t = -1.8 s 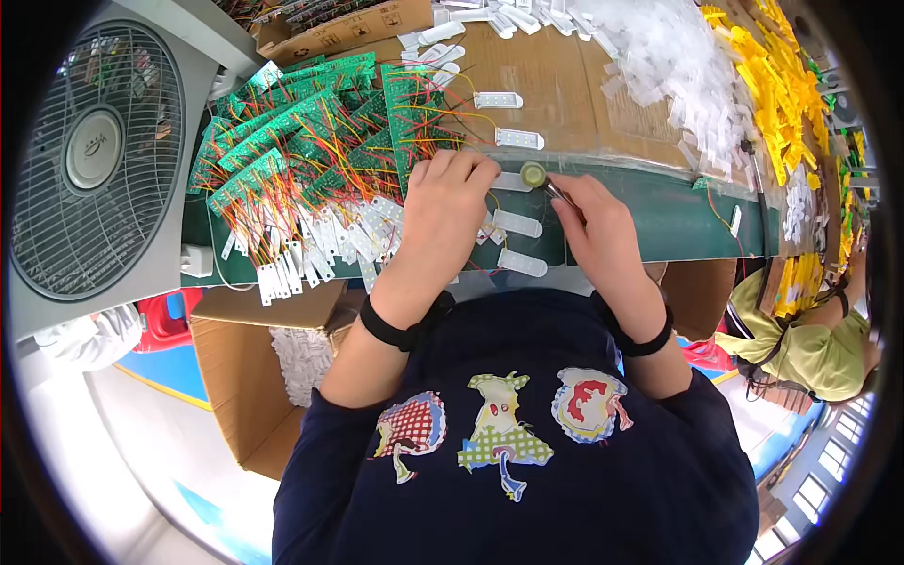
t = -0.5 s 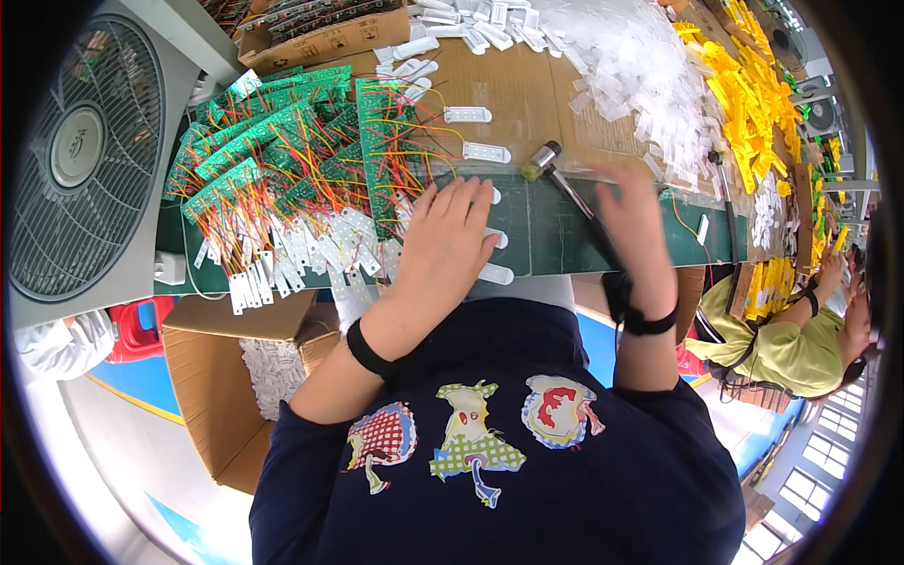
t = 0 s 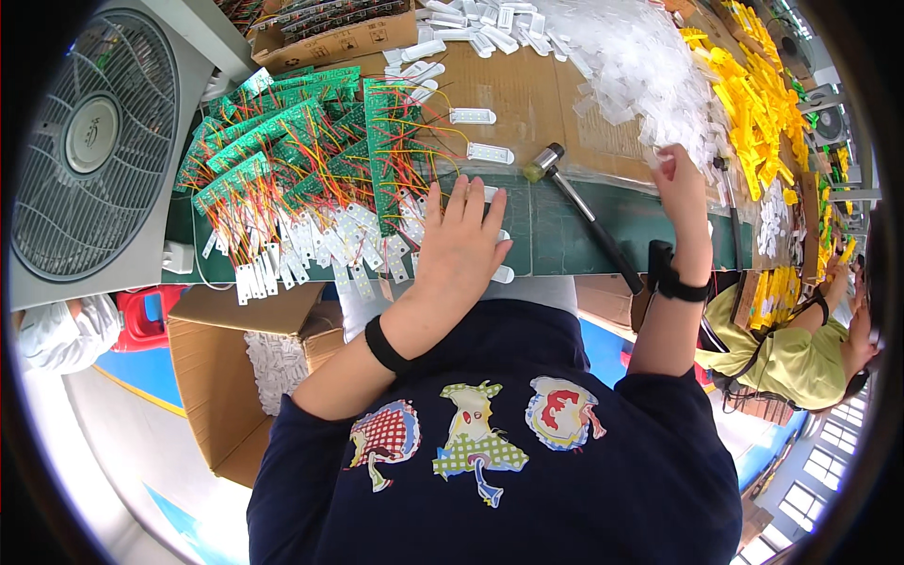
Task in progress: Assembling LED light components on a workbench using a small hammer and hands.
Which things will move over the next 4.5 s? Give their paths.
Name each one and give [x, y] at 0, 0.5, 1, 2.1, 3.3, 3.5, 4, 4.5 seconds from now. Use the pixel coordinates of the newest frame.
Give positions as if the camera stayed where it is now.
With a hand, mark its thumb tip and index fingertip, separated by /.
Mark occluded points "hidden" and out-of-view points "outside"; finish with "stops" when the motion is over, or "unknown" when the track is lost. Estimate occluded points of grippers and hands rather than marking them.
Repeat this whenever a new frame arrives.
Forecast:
white oblong LED module: [490, 154] [485, 152] [478, 185] [488, 190] stops
clear plastic cover: [661, 157] [491, 188] [492, 213] [494, 222] [491, 216] [493, 216] hidden hidden
left hand: [501, 242]/[501, 190] [472, 212]/[468, 205] [450, 181]/[454, 173] [460, 199]/[460, 195] [459, 199]/[475, 177] [459, 199]/[475, 175] [458, 198]/[475, 166] [462, 200]/[479, 169]
right hand: [653, 169]/[655, 149] [490, 181]/[495, 167] [489, 221]/[494, 207] [491, 232]/[497, 218] [489, 224]/[492, 205] [490, 224]/[493, 206] [491, 219]/[486, 201] [512, 226]/[483, 199]

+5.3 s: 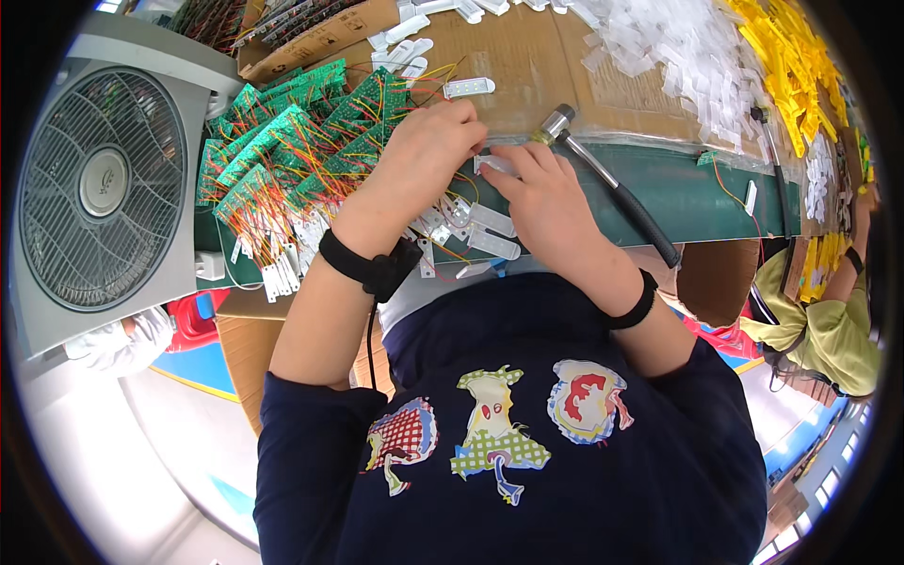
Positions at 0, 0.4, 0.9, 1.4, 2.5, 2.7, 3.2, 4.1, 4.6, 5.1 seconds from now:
small hammer with black grip: [609, 178] [609, 178] [609, 178] [609, 178] [609, 178] [609, 178] [609, 178] [578, 168] [557, 194] [532, 184]
clear plastic cover: hidden hidden hidden hidden [531, 177] [504, 170] [498, 167] stops
left hand: [468, 152]/[470, 145] [467, 165]/[478, 149] [468, 175]/[486, 137] [469, 174]/[485, 132] [470, 177]/[484, 135] [469, 176]/[483, 135] [474, 176]/[484, 149] [476, 173]/[485, 159] [475, 175]/[484, 163] [470, 177]/[471, 137]
right hand: [519, 198]/[489, 170] [519, 199]/[488, 169] [515, 199]/[488, 170] [527, 199]/[511, 193] [530, 187]/[535, 164] [511, 181]/[511, 162] [510, 173]/[511, 159] [582, 188]/[571, 160] [572, 210]/[548, 171] [549, 204]/[522, 170]

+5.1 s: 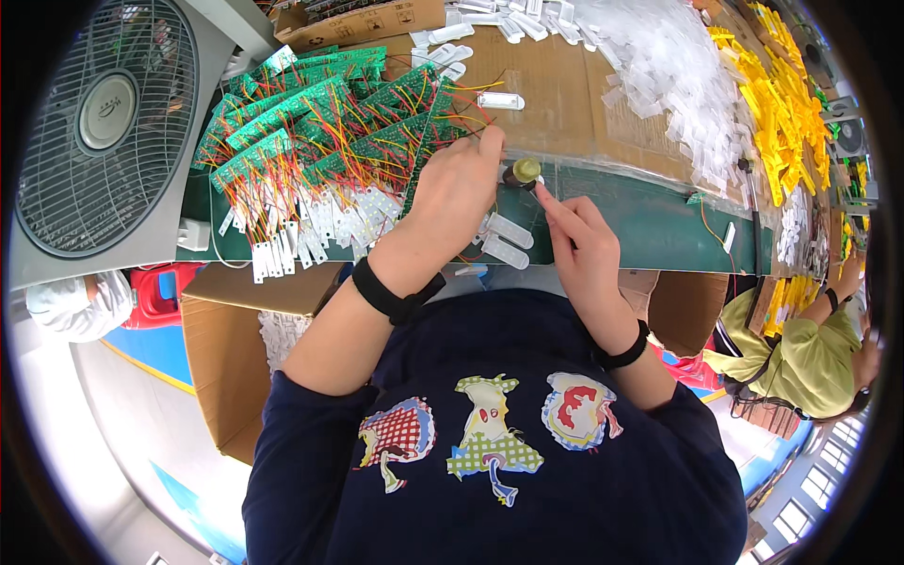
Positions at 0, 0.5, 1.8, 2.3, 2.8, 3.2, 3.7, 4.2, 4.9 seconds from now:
small hammer with black grip: [547, 199] [591, 178] [627, 204] stops
white oblong LED module: [511, 177] [518, 177] hidden [508, 213] stops
white oblong LED module: [500, 100] [500, 100] [500, 100] [528, 133] [530, 158] stops
clear plastic cover: [520, 178] [518, 177] hidden hidden [508, 214] stops
clear plastic cover: hidden hidden [556, 95] [525, 160] [535, 190] [520, 195] stops
left hand: [482, 186]/[493, 147] [482, 187]/[491, 143] [532, 222]/[535, 178] [512, 181]/[511, 172] [494, 155]/[496, 152] [497, 165]/[510, 153] [490, 152]/[496, 146] [494, 165]/[511, 138] [496, 163]/[521, 136]
right hand: [555, 221]/[539, 185] [584, 208]/[577, 169] [557, 100]/[562, 94] [536, 164]/[538, 150] [536, 194]/[534, 175] [522, 196]/[523, 180] [523, 197]/[523, 166] stops

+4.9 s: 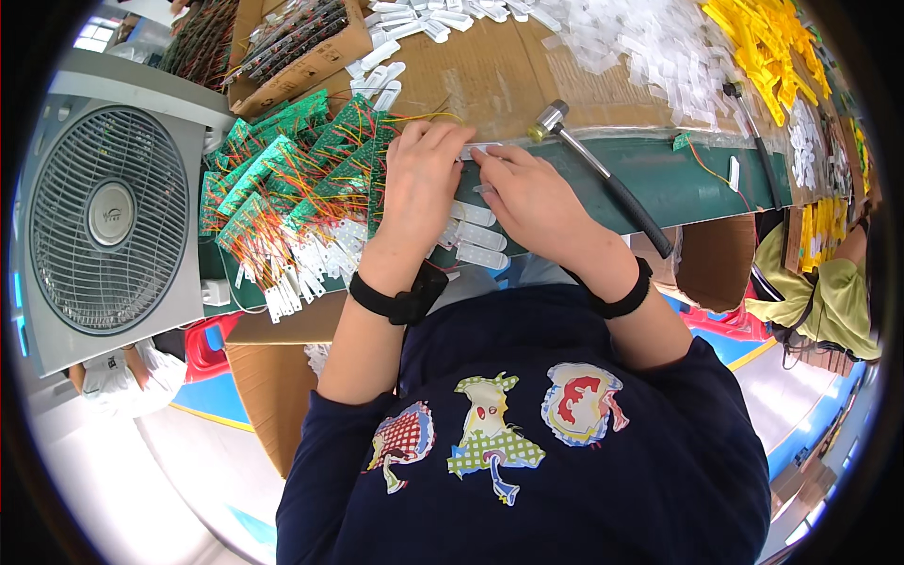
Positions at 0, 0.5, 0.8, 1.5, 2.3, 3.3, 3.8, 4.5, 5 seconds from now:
small hammer with black grip: [602, 171] [602, 171] [602, 171] [602, 171] [602, 171] [602, 171] [575, 165] [539, 161] [534, 164]
clear plastic cover: [483, 188] [483, 191] [494, 187] [516, 178] [508, 180] [487, 151] stops
right hand: [487, 191]/[479, 162] [484, 192]/[479, 175] [498, 150]/[500, 148] [517, 187]/[515, 168] [511, 189]/[504, 165] [486, 159]/[490, 144] [530, 155]/[528, 130] [540, 165]/[521, 137] [534, 171]/[510, 139]

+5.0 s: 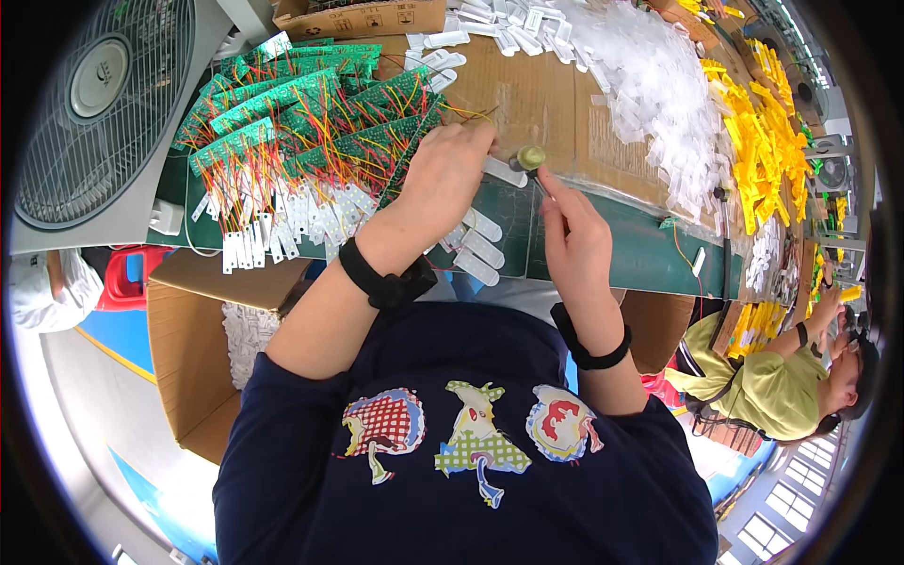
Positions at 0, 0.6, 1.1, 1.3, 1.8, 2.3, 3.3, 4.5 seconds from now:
small hammer with black grip: [551, 199] [529, 195] [553, 215] [587, 198] [591, 205] stops
green circuit board strip with wires: [408, 155] [408, 155] [408, 155] [408, 155] [408, 155] [409, 158] outside hidden
white oblong LED module: [506, 172] [501, 172] [504, 171] [510, 171] [507, 169] [501, 177] outside hidden
clear plastic cover: [506, 172] [505, 172] [504, 171] [510, 171] [507, 169] [501, 177] outside hidden
left hand: [474, 172]/[491, 142] [474, 174]/[497, 111] [472, 174]/[497, 124] [472, 188]/[499, 154] [476, 199]/[479, 162] [390, 189]/[378, 189] [374, 220]/[372, 209] [380, 218]/[378, 205]
right hand: [547, 205]/[540, 170] [526, 199]/[513, 162] [551, 219]/[543, 185] [578, 192]/[568, 162] [516, 208]/[520, 177] [532, 195]/[528, 177] outside [256, 162]/[259, 149]

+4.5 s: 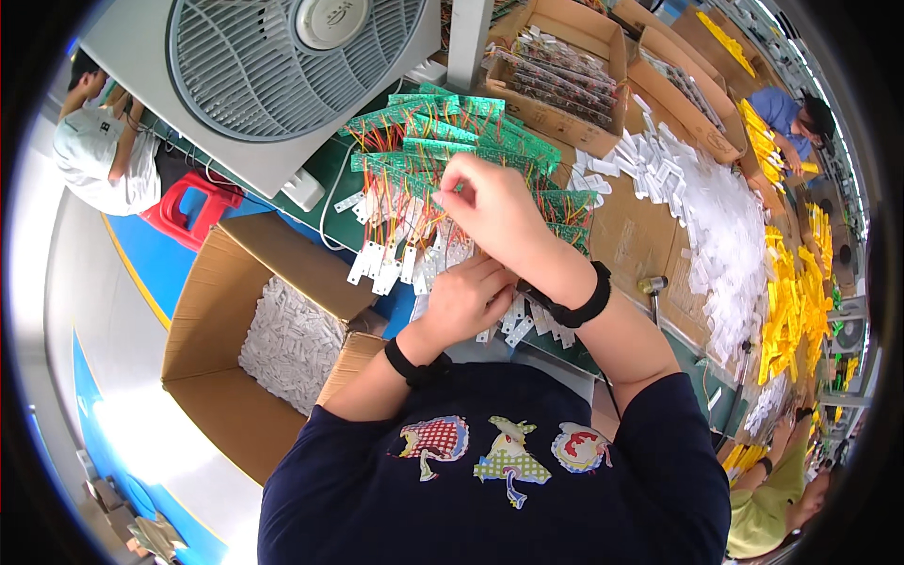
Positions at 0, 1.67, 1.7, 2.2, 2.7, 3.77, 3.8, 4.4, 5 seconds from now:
small hammer with black grip: [661, 332] [661, 332] [661, 332] [661, 332] [661, 332] [661, 332] [661, 332] [661, 332] [691, 345]
white plastic housing: hidden [606, 214] [618, 222] [647, 335] [636, 336] [619, 336] [618, 336] [615, 340] [617, 331]
left hand: [506, 290]/[511, 279] [563, 332]/[575, 327] [560, 329]/[571, 324] [607, 336]/[610, 326] [623, 328]/[607, 332] [616, 335]/[584, 335] [615, 333]/[583, 334] [617, 338]/[602, 327] [608, 325]/[605, 318]
right hand: [440, 198]/[449, 189] [617, 219]/[622, 212] [626, 223]/[632, 217] [652, 343]/[645, 336] [654, 329]/[633, 325] [638, 333]/[619, 331] [637, 334]/[618, 332] [632, 342]/[623, 336] [672, 341]/[685, 333]

